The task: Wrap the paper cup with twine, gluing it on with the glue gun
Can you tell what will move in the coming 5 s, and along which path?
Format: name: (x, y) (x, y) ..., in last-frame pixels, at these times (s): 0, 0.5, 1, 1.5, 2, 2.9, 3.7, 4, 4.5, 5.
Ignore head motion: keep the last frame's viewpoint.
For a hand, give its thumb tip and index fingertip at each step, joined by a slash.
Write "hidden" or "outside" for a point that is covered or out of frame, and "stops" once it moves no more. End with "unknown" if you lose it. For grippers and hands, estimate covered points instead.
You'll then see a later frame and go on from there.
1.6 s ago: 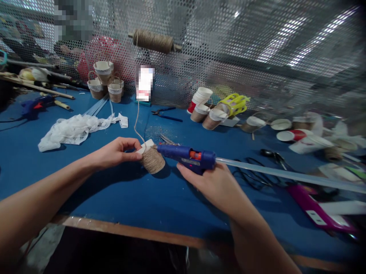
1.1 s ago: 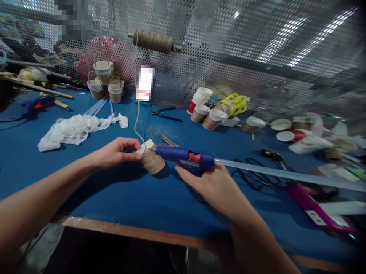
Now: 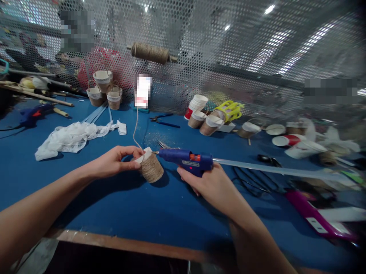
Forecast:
twine-wrapped paper cup: (150, 166) (150, 166) (151, 167) (150, 167) (150, 166) (150, 169) (150, 166) (150, 166) (151, 168) (152, 174)
blue hot glue gun: (189, 161) (190, 162) (187, 167) (189, 163) (188, 159) (182, 170) (187, 160) (185, 158) (197, 141) (183, 140)
right hand: (180, 170)/(182, 184) (180, 171)/(184, 184) (176, 176)/(187, 190) (178, 171)/(186, 184) (177, 167)/(188, 179) (173, 180)/(181, 190) (176, 168)/(185, 179) (174, 165)/(183, 177) (189, 145)/(191, 150) (186, 139)/(188, 141)

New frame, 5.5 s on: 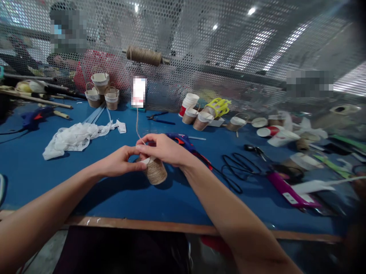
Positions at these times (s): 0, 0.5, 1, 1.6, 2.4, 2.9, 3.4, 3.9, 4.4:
twine-wrapped paper cup: (155, 170) (156, 170) (159, 173) (160, 175) (159, 172) (159, 175) (155, 176) (154, 171) (153, 172)
strand of jute twine: (137, 126) (165, 122) (164, 125) (161, 126) (162, 124) (164, 125) (157, 132) stops
left hand: (148, 166)/(144, 167) (148, 166)/(143, 168) (148, 171)/(145, 172) (147, 171)/(143, 173) (146, 164)/(144, 165) (146, 166)/(146, 167) (151, 173)/(151, 170) (154, 166)/(150, 168) (155, 167)/(151, 169)
right hand: (137, 145)/(138, 149) (165, 147)/(168, 151) (165, 151)/(167, 154) (162, 149)/(160, 152) (166, 150)/(168, 153) (167, 154)/(173, 155) (158, 160)/(164, 159) (159, 157)/(165, 159) (159, 157)/(164, 159)

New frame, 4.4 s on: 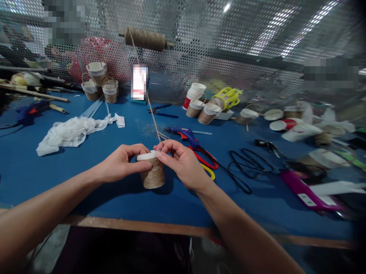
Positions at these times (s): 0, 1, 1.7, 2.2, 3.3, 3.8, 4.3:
twine-wrapped paper cup: (152, 170) (149, 174) (147, 195) (138, 199) (152, 167) (151, 165) (152, 154)
blue hot glue gun: (186, 135) (186, 135) (186, 135) (186, 135) (186, 135) (185, 133) (192, 129)
strand of jute twine: (155, 124) (146, 121) (142, 103) hidden (131, 116) stops
left hand: (153, 165)/(149, 167) (151, 164)/(145, 169) (151, 178)/(144, 179) (134, 174)/(129, 174) (147, 160)/(141, 165) (146, 160)/(139, 166) (143, 150)/(140, 157)
right hand: (157, 153)/(164, 156) (149, 119)/(148, 127) (148, 130)/(142, 133) unknown

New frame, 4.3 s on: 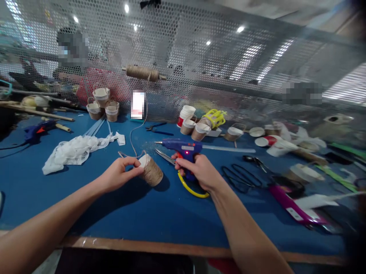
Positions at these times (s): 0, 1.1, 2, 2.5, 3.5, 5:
blue hot glue gun: (185, 148) (180, 172) (183, 171) stops
right hand: (176, 158)/(175, 159) (175, 178)/(168, 180) (182, 180)/(170, 180) (183, 184)/(172, 180) (182, 178)/(171, 178) (178, 176)/(174, 179)

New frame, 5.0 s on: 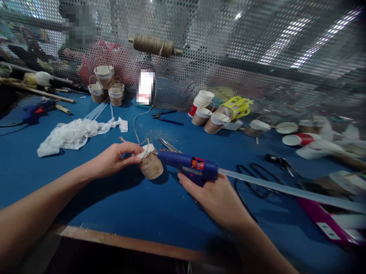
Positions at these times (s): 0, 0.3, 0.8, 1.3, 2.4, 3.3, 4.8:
right hand: (184, 173)/(179, 175) (181, 172)/(177, 175) (184, 182)/(170, 179) (181, 177)/(173, 178) (181, 169)/(186, 179) stops

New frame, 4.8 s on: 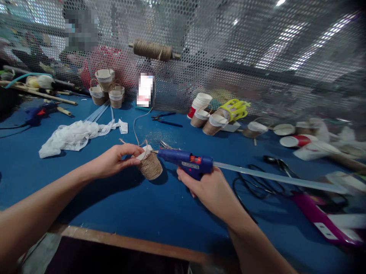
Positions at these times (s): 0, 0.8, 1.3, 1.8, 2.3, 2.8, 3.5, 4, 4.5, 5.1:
twine-wrapped paper cup: (150, 164) (150, 164) (150, 163) (150, 163) (150, 163) (150, 163) (150, 178) (148, 194) (148, 206) (146, 203)
blue hot glue gun: (190, 161) (186, 160) (187, 161) (191, 148) (194, 140) (193, 150) stops
strand of jute twine: (134, 125) (134, 125) (134, 125) (134, 125) (134, 125) (134, 125) (143, 129) (148, 132) (150, 135) (149, 136)
left hand: (141, 160)/(138, 164) (140, 160)/(137, 163) (139, 160)/(137, 164) (140, 159)/(139, 163) (141, 160)/(140, 163) (142, 161)/(143, 163) (142, 168)/(143, 170) (143, 180)/(139, 186) (142, 189)/(136, 196) (140, 190)/(142, 194)
right hand: (178, 169)/(184, 179) (179, 165)/(179, 172) (177, 168)/(186, 180) unknown

